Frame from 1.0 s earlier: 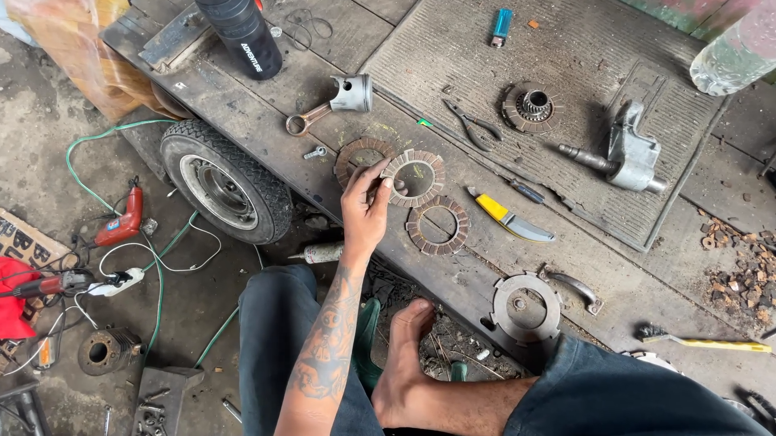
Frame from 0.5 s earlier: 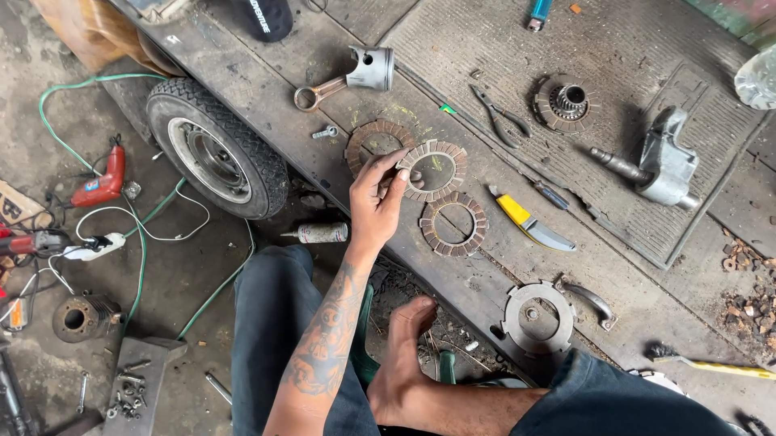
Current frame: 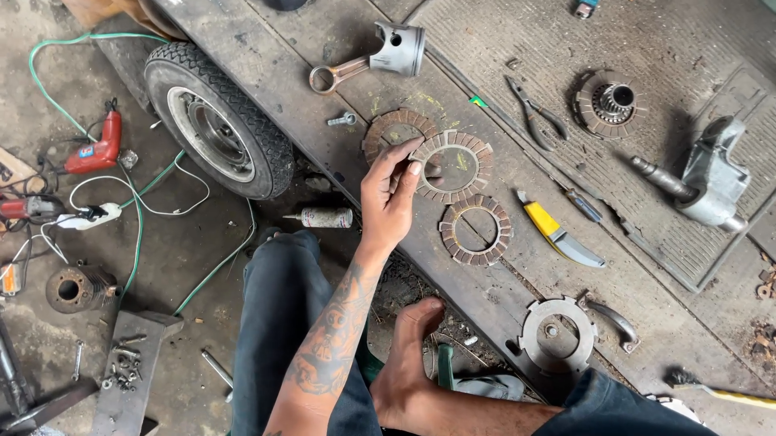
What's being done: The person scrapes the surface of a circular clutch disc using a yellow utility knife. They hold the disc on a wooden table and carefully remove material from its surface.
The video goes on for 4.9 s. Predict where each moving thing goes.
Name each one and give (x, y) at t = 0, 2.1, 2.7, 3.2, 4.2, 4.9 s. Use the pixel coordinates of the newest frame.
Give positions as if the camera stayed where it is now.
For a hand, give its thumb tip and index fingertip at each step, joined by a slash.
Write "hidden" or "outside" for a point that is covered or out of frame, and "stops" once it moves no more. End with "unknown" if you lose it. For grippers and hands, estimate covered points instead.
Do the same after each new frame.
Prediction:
brown friction clutch disc: (452, 167) (496, 17) stops
dark worn friction clutch disc: (475, 230) (475, 230) (475, 230) (475, 230) (416, 264) (431, 282)
left hand: (417, 164)/(425, 142) (430, 197)/(423, 176) (444, 251)/(450, 213) (447, 267)/(460, 259) (392, 223)/(400, 217) (388, 259)/(411, 228)

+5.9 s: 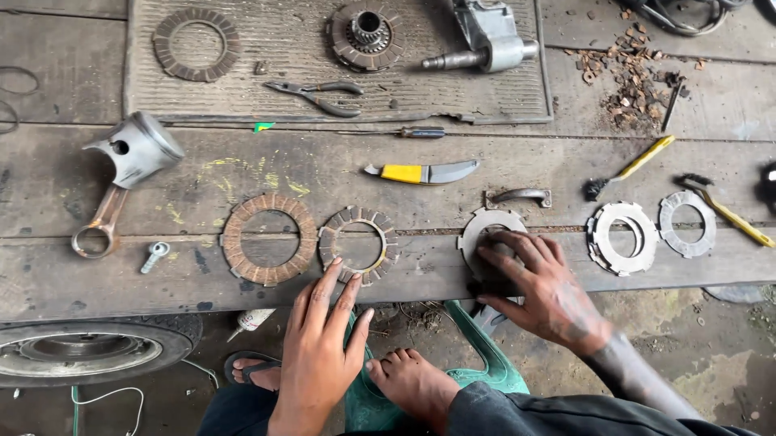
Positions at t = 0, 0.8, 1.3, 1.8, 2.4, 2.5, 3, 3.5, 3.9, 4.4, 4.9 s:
steel clutch plate: (495, 242) (496, 260) (590, 210) (648, 235) (626, 236) (622, 239) hidden hidden hidden hidden hidden
stack of steel clutch plates: (622, 237) (622, 237) (622, 237) (622, 237) (624, 245) (621, 247) (668, 253) (653, 248) (636, 266) (613, 264) (607, 262)
grey segmented clutch plate: (687, 224) (687, 224) (687, 224) (687, 224) (687, 224) (687, 224) (687, 224) (687, 224) (687, 224) (702, 222) (665, 242)
left hand: (370, 312)/(359, 276) (408, 339)/(406, 298) (383, 350)/(381, 309) (389, 322)/(386, 287) (390, 337)/(394, 303) (389, 338)/(395, 304) (409, 338)/(410, 307) (627, 272)/(603, 219) (606, 255)/(596, 245) (583, 241)/(594, 247) (580, 248)/(584, 241)
right hand: (480, 297)/(481, 251) (501, 301)/(496, 284) (638, 224)/(639, 205) (692, 270)/(677, 253) (605, 280)/(620, 235) (602, 284)/(613, 239) (710, 252)/(723, 224) (689, 226)/(693, 196) (682, 269)/(663, 232) (671, 251)/(701, 228) (648, 275)/(666, 255)

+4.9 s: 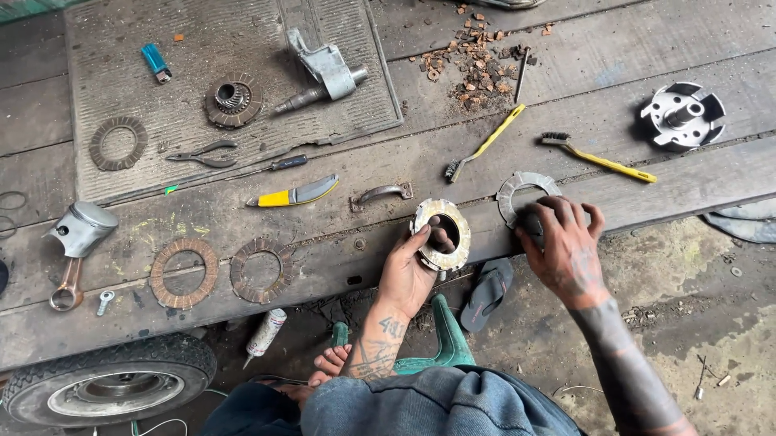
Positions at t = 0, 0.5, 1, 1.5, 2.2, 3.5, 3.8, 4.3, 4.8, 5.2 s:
dark worn friction clutch disc: (262, 270) (262, 270) (262, 270) (262, 270) (262, 270) (262, 270) (262, 270) (262, 270) (261, 269) (244, 294)
stack of steel clutch plates: (441, 235) (439, 232) (445, 229) (460, 241) (451, 208) (504, 222) stops
grey segmented clutch plate: (530, 202) (530, 215) (445, 235) hidden hidden hidden hidden hidden hidden hidden
left hand: (425, 227)/(436, 219) (409, 224)/(434, 215) (424, 227)/(437, 234) (454, 247)/(458, 246) (439, 219)/(437, 197) (196, 292)/(191, 278) (190, 308)/(183, 295) (203, 317)/(201, 303) (233, 327)/(231, 307) (235, 349)/(193, 334)
right hand: (516, 236)/(527, 215) (526, 231)/(529, 224) (436, 277)/(427, 264) (483, 258)/(477, 236) (463, 211)/(461, 197) (405, 191)/(410, 165) (300, 189)/(298, 165) (264, 237)/(257, 233) (261, 308)/(251, 285) (235, 292)/(241, 280)

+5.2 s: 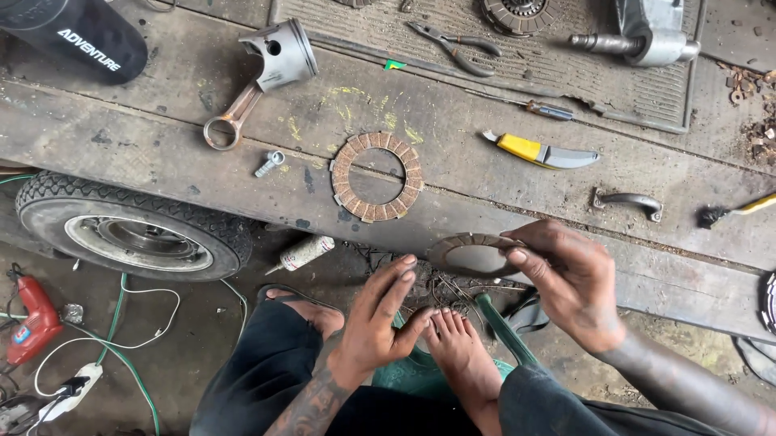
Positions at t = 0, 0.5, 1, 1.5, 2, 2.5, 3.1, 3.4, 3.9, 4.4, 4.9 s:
dark worn friction clutch disc: (478, 256) (458, 297) (496, 229) (473, 215) (473, 215) (473, 216) (484, 236) stops
yellow utility knife: (541, 153) (541, 153) (541, 153) (541, 153) (537, 150) (544, 224) (525, 247) (516, 250) (519, 251) (513, 251) (512, 252)
left hand: (429, 309)/(413, 277) (410, 331)/(397, 299) (408, 311)/(409, 283) (452, 310)/(466, 295) (489, 251)/(474, 226) (502, 250)/(468, 234) (498, 273)/(483, 217) stops
right hand: (509, 259)/(508, 245) (506, 285)/(484, 287) (507, 262)/(503, 248) (528, 194)/(524, 175) (537, 157)/(550, 130) (543, 237)/(556, 206) (534, 270)/(535, 235) (526, 274)/(527, 240) (530, 276)/(530, 243) (525, 278)/(526, 242) (523, 282)/(521, 241)

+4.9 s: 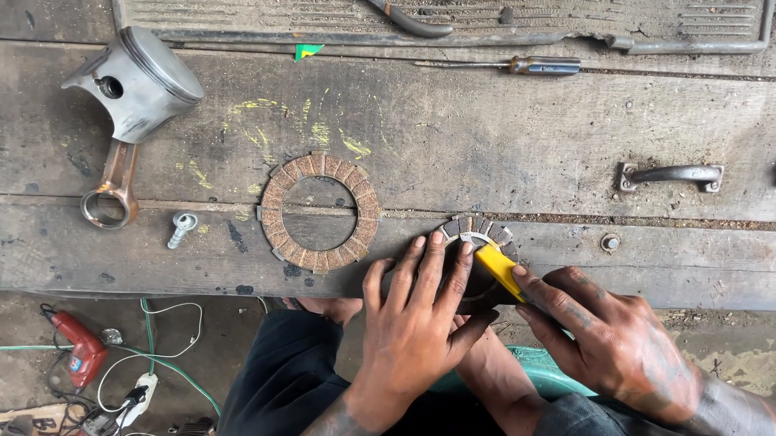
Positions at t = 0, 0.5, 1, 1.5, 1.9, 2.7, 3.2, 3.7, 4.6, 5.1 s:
right hand: (527, 317)/(518, 268) (525, 316)/(517, 266) (523, 314)/(517, 268) (520, 310)/(514, 265) stops

